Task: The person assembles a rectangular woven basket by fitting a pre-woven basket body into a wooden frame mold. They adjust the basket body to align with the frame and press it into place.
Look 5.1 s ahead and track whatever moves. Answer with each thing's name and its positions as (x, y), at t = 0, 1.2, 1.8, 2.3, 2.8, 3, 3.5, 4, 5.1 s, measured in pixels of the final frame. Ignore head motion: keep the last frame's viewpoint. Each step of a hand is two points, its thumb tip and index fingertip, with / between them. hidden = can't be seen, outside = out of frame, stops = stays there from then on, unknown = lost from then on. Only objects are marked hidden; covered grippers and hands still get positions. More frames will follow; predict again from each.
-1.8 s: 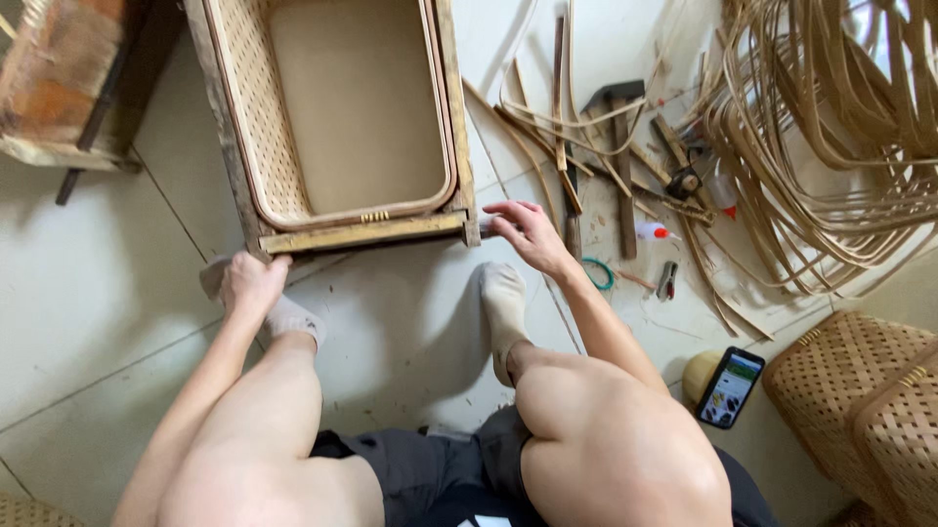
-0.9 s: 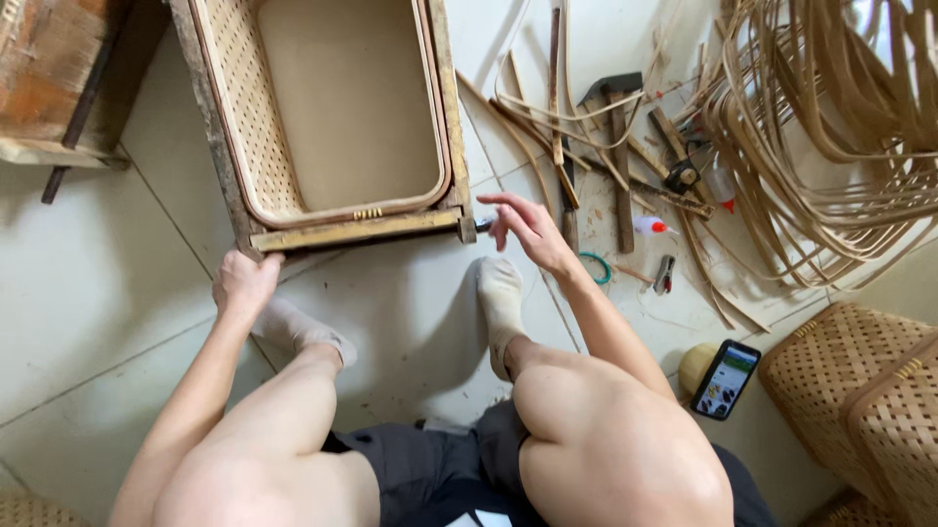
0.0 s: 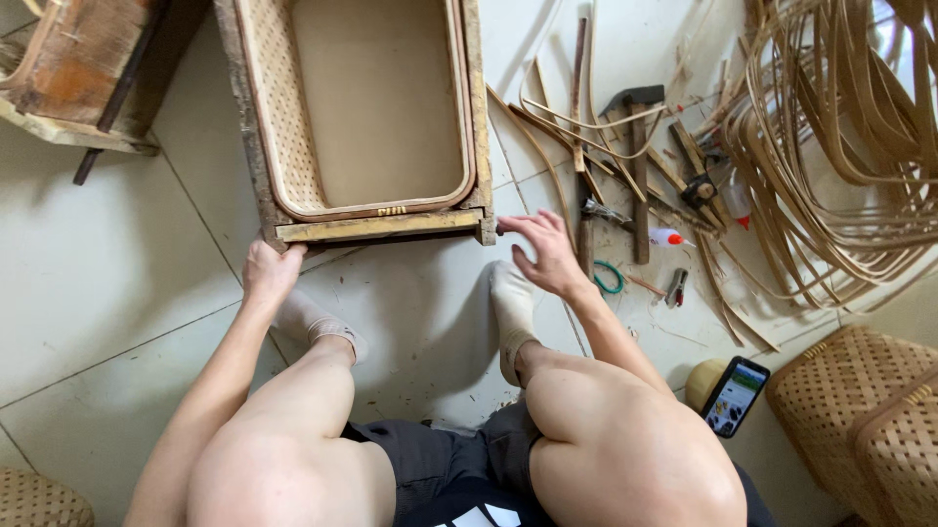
rectangular woven basket body: (356, 85) (356, 85) (355, 96) (368, 102) (362, 108) (366, 104) (361, 105) (356, 110) (359, 92)
rectangular wooden frame mold: (359, 100) (353, 111) (354, 108) (352, 108) (332, 112) (333, 106) (359, 117) (348, 119) (320, 109)
left hand: (301, 245)/(284, 241) (354, 265)/(287, 191) (401, 236)/(396, 220) (310, 167)/(261, 110) (298, 168)/(261, 113) (298, 165)/(262, 109) (416, 227)/(417, 195) (422, 233)/(419, 216) (277, 154)/(235, 96)
right hand: (519, 249)/(506, 210) (510, 231)/(513, 210) (511, 241)/(526, 206) (471, 142)/(488, 69) (486, 141)/(478, 64) (487, 142)/(478, 63) (543, 223)/(540, 223) (499, 241)/(508, 196) (475, 131)/(482, 42)

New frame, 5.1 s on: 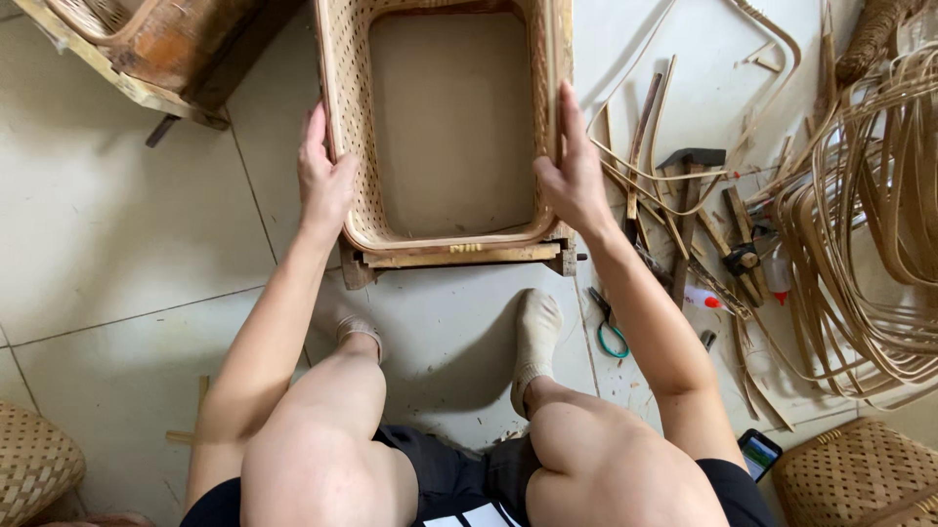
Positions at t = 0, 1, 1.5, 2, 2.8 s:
rectangular woven basket body: (443, 105) outside (532, 9) (534, 24) (560, 19)
left hand: (353, 152)/(327, 91) (388, 157)/(360, 64) (369, 35)/outside outside (387, 129)/(366, 58)
right hand: (552, 163)/(577, 79) (628, 156)/(649, 93) (613, 185)/(630, 134) (602, 198)/(626, 149) (690, 126)/(793, 71)

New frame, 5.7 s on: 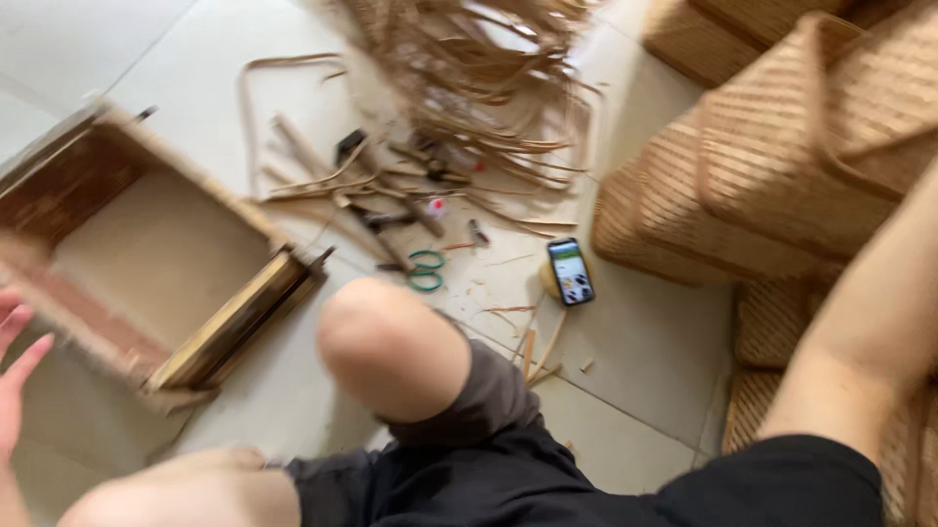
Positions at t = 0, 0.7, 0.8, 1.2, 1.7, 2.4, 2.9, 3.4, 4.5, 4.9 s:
rectangular wooden frame mold: (144, 256) (176, 271) (174, 268) (185, 267) (188, 273) (234, 314) (273, 325) (248, 349) (254, 338) (264, 341)
right hand: (605, 203)/(624, 182) (290, 333)/(240, 315) (279, 344)/(236, 330) (274, 342)/(236, 329) (323, 305)/(312, 246) (366, 347)/(378, 340) (383, 353)/(412, 351) (268, 255)/(266, 207) (284, 249)/(277, 209) (285, 249)/(278, 207)

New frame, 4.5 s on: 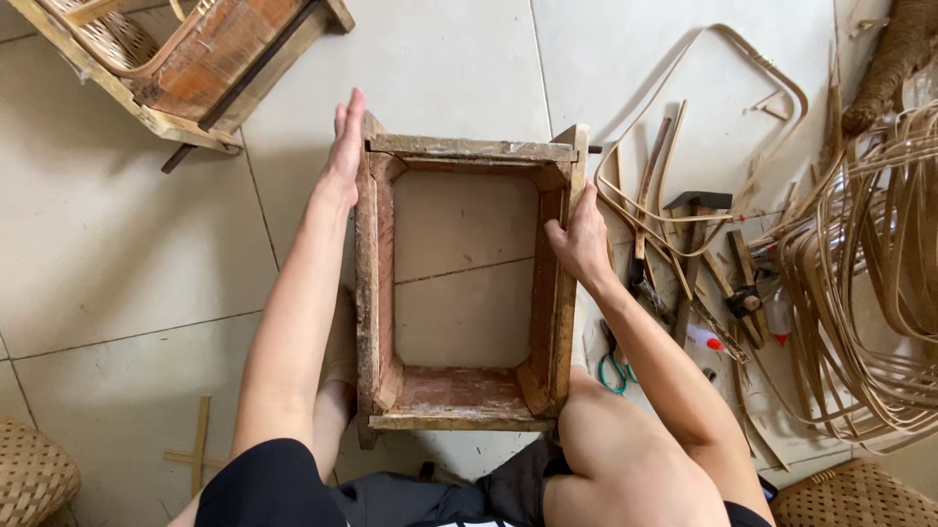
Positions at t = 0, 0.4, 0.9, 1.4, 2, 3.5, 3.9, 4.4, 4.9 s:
left hand: (366, 103)/(333, 104) (395, 134)/(363, 104) (390, 127)/(358, 109) (384, 134)/(358, 119) (383, 128)/(363, 118) (388, 123)/(372, 119) (385, 127)/(368, 118) (386, 130)/(371, 121) (383, 123)/(369, 111)
right hand: (559, 221)/(588, 174) (559, 221)/(592, 175) (584, 179)/(587, 161) (605, 156)/(585, 145) (606, 157)/(591, 147) (604, 153)/(588, 144) (581, 141)/(582, 136) (575, 151)/(580, 137) (577, 138)/(584, 128)

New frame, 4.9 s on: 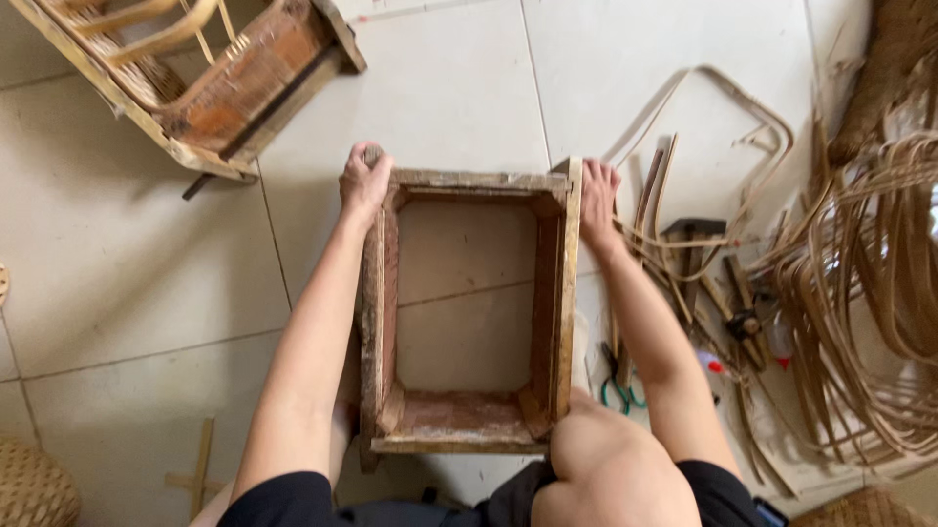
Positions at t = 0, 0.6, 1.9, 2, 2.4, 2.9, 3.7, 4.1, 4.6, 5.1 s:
rectangular wooden frame mold: (466, 310) (470, 317) (464, 310) (461, 319) (473, 337) (466, 236) (458, 201) (452, 199) (450, 194) (460, 177)
left hand: (387, 159)/(374, 149) (318, 127)/(272, 98) (385, 155)/(373, 162) (384, 175)/(359, 172) (396, 390)/(376, 366) (385, 276)/(357, 246) (375, 331)/(372, 321) (376, 331)/(369, 318) (370, 339)/(359, 313) (380, 322)/(355, 306)
right hand: (568, 178)/(575, 168) (562, 194)/(567, 181) (568, 176)/(571, 175) (574, 177)/(570, 175) (558, 397)/(562, 379) (555, 278)/(575, 229) (595, 321)/(576, 303) (598, 334)/(583, 320) (592, 331)/(581, 315) (591, 323)/(582, 304)

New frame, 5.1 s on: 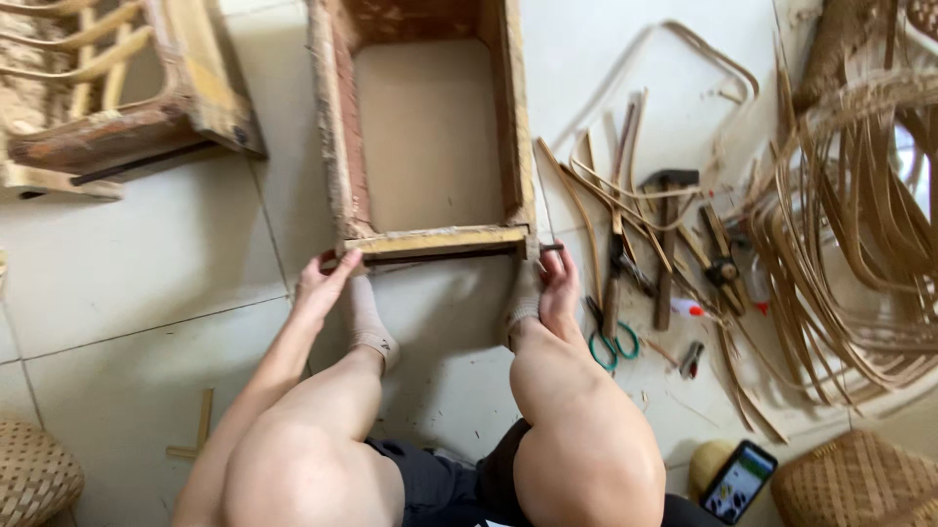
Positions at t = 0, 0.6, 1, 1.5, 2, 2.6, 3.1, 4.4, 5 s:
rectangular wooden frame mold: (425, 117) (429, 107) (427, 114) (428, 112) (426, 110) (424, 110) (431, 124) (433, 135) (418, 138)
left hand: (356, 253)/(334, 250) (352, 254)/(330, 236) (354, 257)/(326, 235) (355, 259)/(330, 235) (353, 263)/(332, 238) (352, 267)/(330, 237) (357, 276)/(340, 246) (358, 281)/(358, 270) (352, 276)/(336, 248)
right hand: (565, 258)/(556, 244) (565, 251)/(547, 241) (567, 258)/(549, 244) (568, 252)/(551, 238) (561, 253)/(547, 244) (557, 254)/(546, 240) (563, 260)/(553, 249) (544, 250)/(543, 241) (536, 241)/(538, 245)

